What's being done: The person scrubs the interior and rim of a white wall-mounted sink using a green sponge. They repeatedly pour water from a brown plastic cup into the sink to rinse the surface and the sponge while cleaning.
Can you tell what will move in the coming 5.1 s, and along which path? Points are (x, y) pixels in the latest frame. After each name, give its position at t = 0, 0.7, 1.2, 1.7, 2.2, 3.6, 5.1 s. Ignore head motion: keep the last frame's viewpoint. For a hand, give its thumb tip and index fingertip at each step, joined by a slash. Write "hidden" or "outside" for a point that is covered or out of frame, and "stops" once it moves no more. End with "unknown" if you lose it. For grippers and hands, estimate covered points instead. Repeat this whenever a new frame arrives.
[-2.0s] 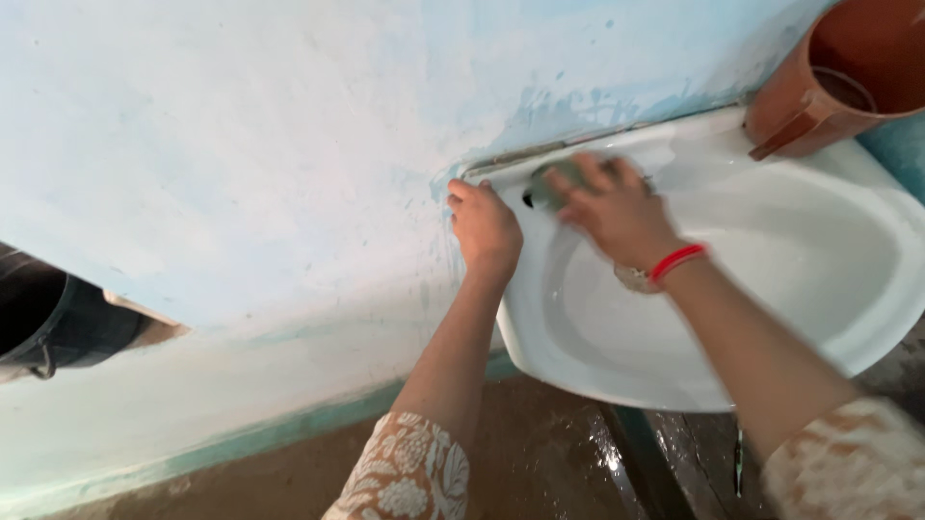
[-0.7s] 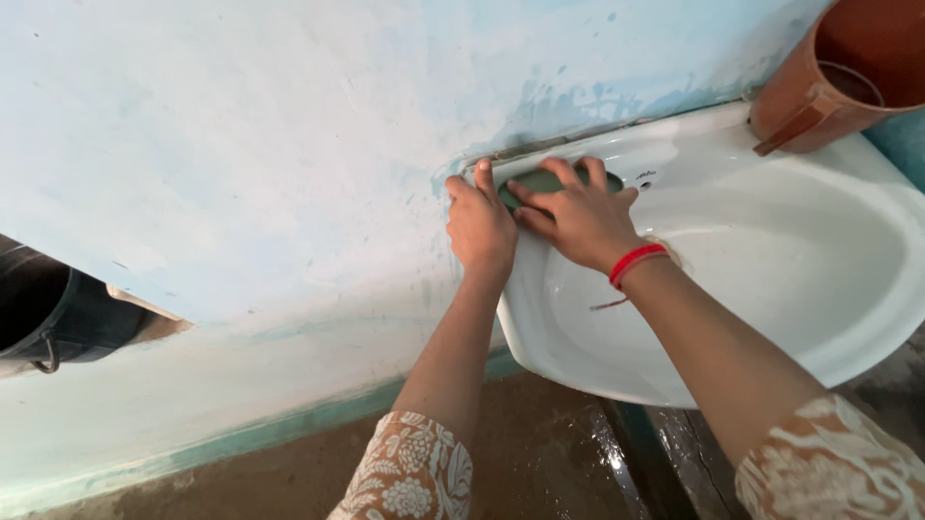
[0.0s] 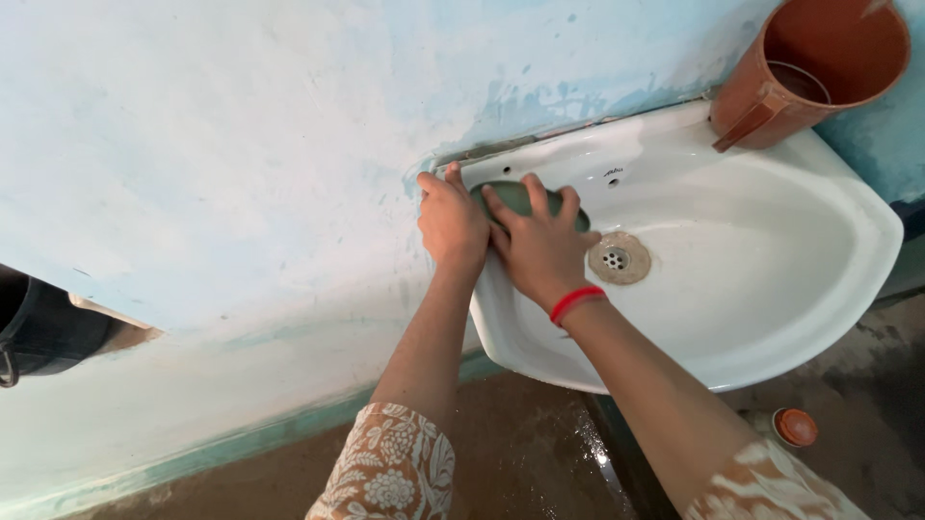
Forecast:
green oval scrub brush: (529, 211) (519, 194) (533, 231) (545, 293) (554, 318) (524, 287) (535, 279)
left hand: (453, 164)/(443, 187) (448, 163)/(443, 188) (456, 157)/(449, 179) (490, 224)/(441, 203) (492, 236)/(453, 240) (486, 224)/(460, 239) (481, 217)/(452, 232)
right hand: (490, 230)/(487, 197) (486, 217)/(480, 176) (493, 251)/(499, 206) (507, 314)/(521, 265) (519, 335)/(530, 285) (507, 266)/(513, 238) (514, 274)/(533, 237)

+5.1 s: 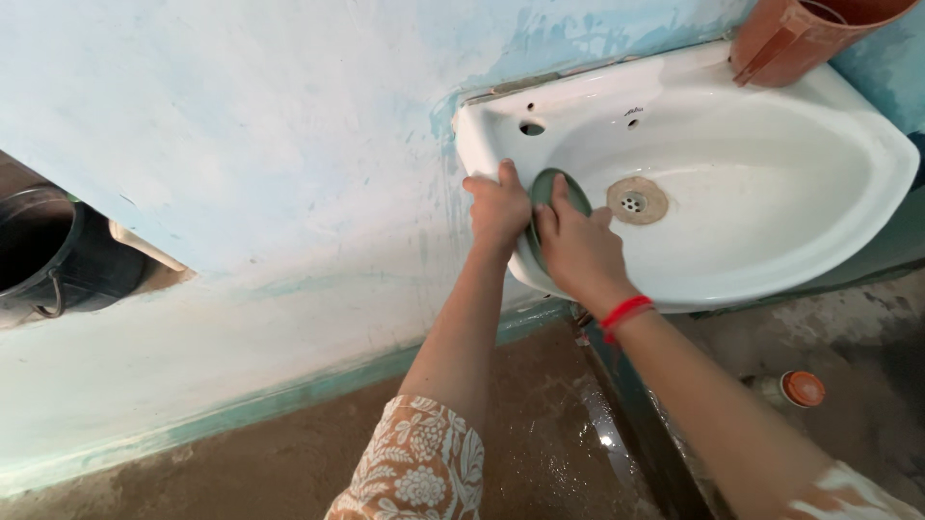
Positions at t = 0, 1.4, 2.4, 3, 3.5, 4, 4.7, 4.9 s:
green oval scrub brush: (561, 220) (585, 274) (666, 267) (759, 211) (737, 206) (683, 200) (580, 224) (587, 255)
left hand: (508, 162)/(477, 183) (552, 228)/(570, 185) (549, 253)/(542, 225) (555, 262)/(540, 230) (565, 263)/(547, 226) (570, 269)/(543, 230) (520, 190)/(547, 129) (524, 200)/(551, 132)
right hand: (542, 213)/(559, 180) (570, 279)/(566, 249) (649, 288)/(620, 259) (720, 248)/(715, 212) (724, 238)/(708, 193) (692, 226)/(662, 189) (582, 261)/(576, 231) (593, 282)/(567, 253)

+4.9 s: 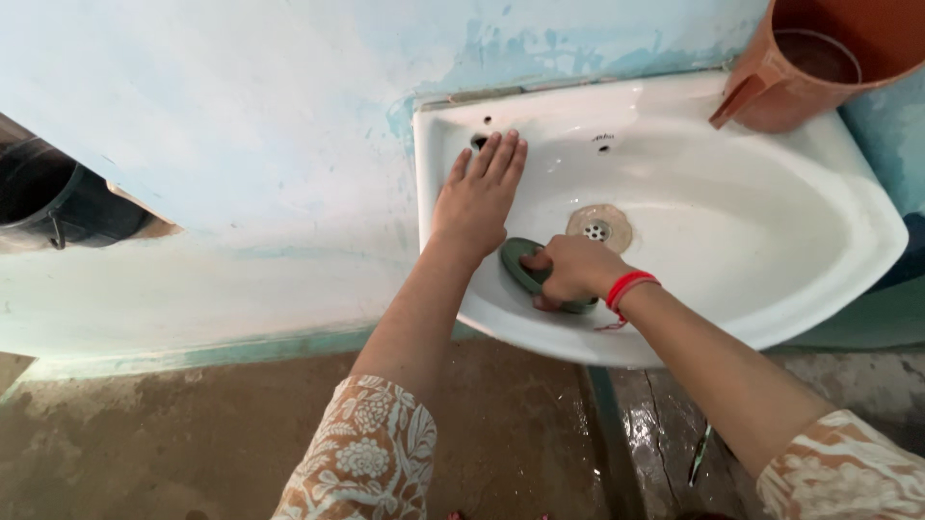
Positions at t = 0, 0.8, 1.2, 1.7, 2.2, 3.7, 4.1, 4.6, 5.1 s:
green oval scrub brush: (546, 274) (543, 297) (539, 308) (544, 274) (537, 296) (590, 217) (549, 239) (593, 237) (596, 243)
left hand: (487, 209)/(521, 142) (486, 219)/(518, 163) (477, 222)/(496, 160) (485, 219)/(505, 162) (486, 213)/(509, 162) (550, 164)/(595, 132) (545, 165)/(596, 131) stops
right hand: (544, 304)/(528, 269) (576, 317)/(511, 278) (574, 323)/(514, 281) (559, 303)/(531, 256) (573, 326)/(531, 279) (550, 217)/(601, 203) (517, 253)/(567, 226) (557, 247)/(607, 210) (592, 282)/(573, 230)

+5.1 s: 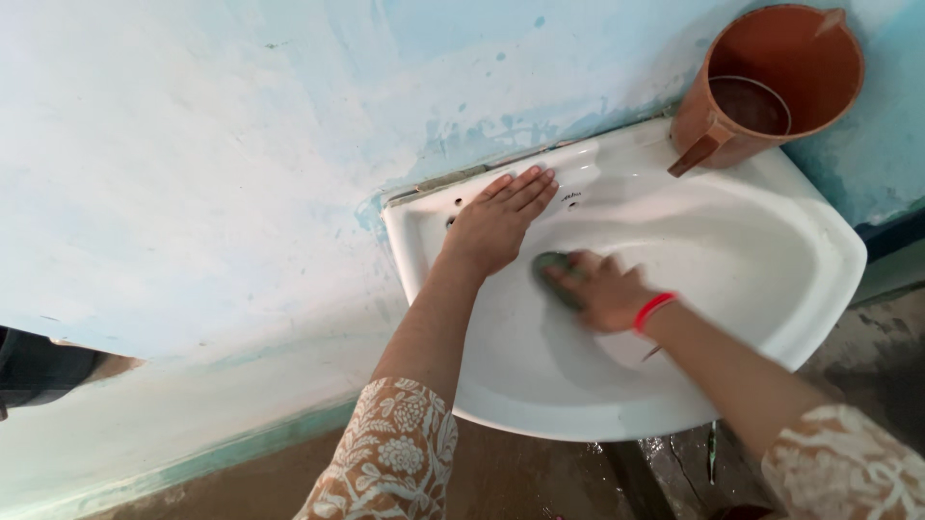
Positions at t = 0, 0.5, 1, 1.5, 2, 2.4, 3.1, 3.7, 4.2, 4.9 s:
green oval scrub brush: (578, 283) (632, 266) (695, 292) (714, 300) (714, 300) (714, 300) (714, 300) (714, 300) (714, 300) (681, 290)
brown plastic mug: (766, 90) (766, 90) (766, 90) (737, 87) (651, 230) (603, 287) (680, 302) (780, 253) (771, 238) (593, 285)
left hand: (510, 220)/(552, 183) (518, 221)/(550, 183) (569, 200)/(570, 186) (676, 100)/(657, 107) (599, 179)/(594, 187) (556, 236)/(551, 253) (580, 189)/(573, 219) (621, 141)/(633, 142) (719, 137)/(732, 153) (550, 244)/(582, 223)
right hand: (581, 317)/(551, 268) (603, 297)/(593, 259) (667, 321)/(650, 278) (748, 162)/(752, 132) (636, 206)/(608, 207) (591, 210)/(569, 208) (653, 235)/(683, 243) (727, 194)/(794, 189) (774, 174)/(815, 189) (643, 306)/(642, 261)

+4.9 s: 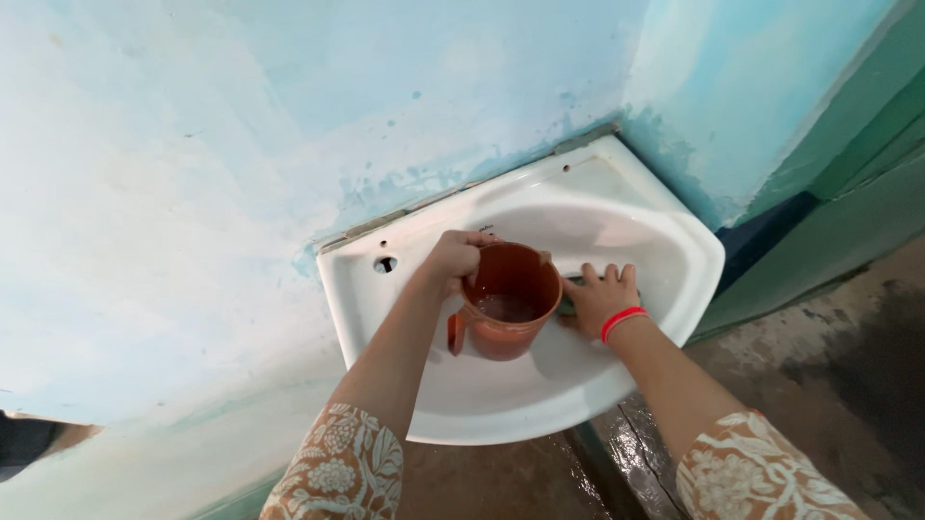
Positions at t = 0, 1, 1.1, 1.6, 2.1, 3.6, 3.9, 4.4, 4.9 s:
green oval scrub brush: (593, 296) (615, 187) (616, 181) (606, 170) (612, 188) (646, 199) (671, 233) (601, 143) (668, 235)
left hand: (475, 270)/(501, 249) (521, 202)/(526, 195) (523, 208)/(534, 197) (522, 199)/(523, 206) (521, 206)/(527, 209) (517, 202)/(526, 204) stops
right hand: (564, 315)/(560, 276) (585, 209)/(600, 165) (585, 201)/(594, 152) (563, 194)/(579, 156) (582, 208)/(604, 162) (609, 216)/(638, 169) (629, 247)/(659, 196) (566, 164)/(586, 122) (631, 249)/(656, 197)

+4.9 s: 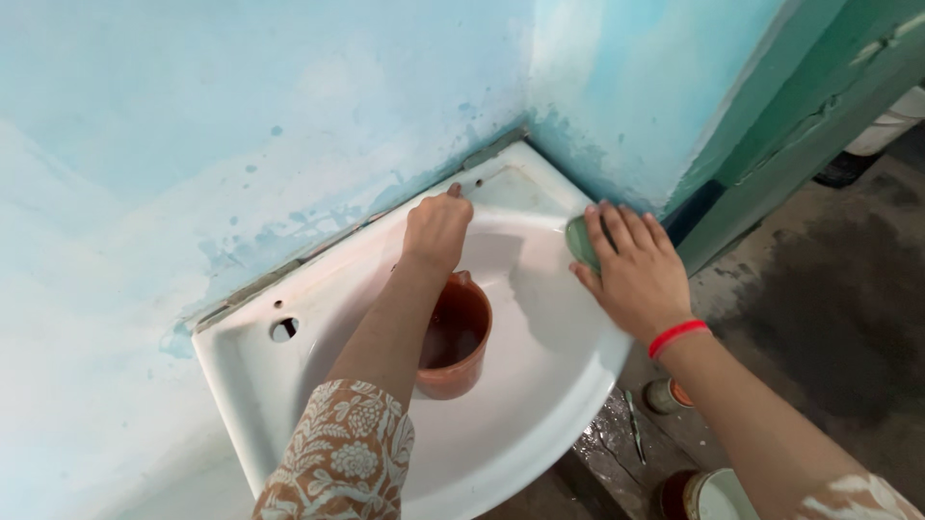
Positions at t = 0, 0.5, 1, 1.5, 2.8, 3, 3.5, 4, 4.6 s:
green oval scrub brush: (610, 248) (576, 202) (526, 196) (504, 212) (531, 189) (498, 217) (538, 195) (527, 197) (559, 193)
left hand: (446, 220)/(453, 223) (453, 232)/(463, 233) (451, 220)/(454, 230) (423, 239)/(424, 210) (417, 239)/(429, 232) stops
right hand: (573, 265)/(590, 206) (536, 219)/(546, 165) (497, 216)/(494, 167) (478, 234)/(471, 192) (491, 220)/(484, 185) (472, 238)/(463, 200) (497, 207)/(501, 165) (479, 197)/(501, 154) (520, 205)/(539, 157)

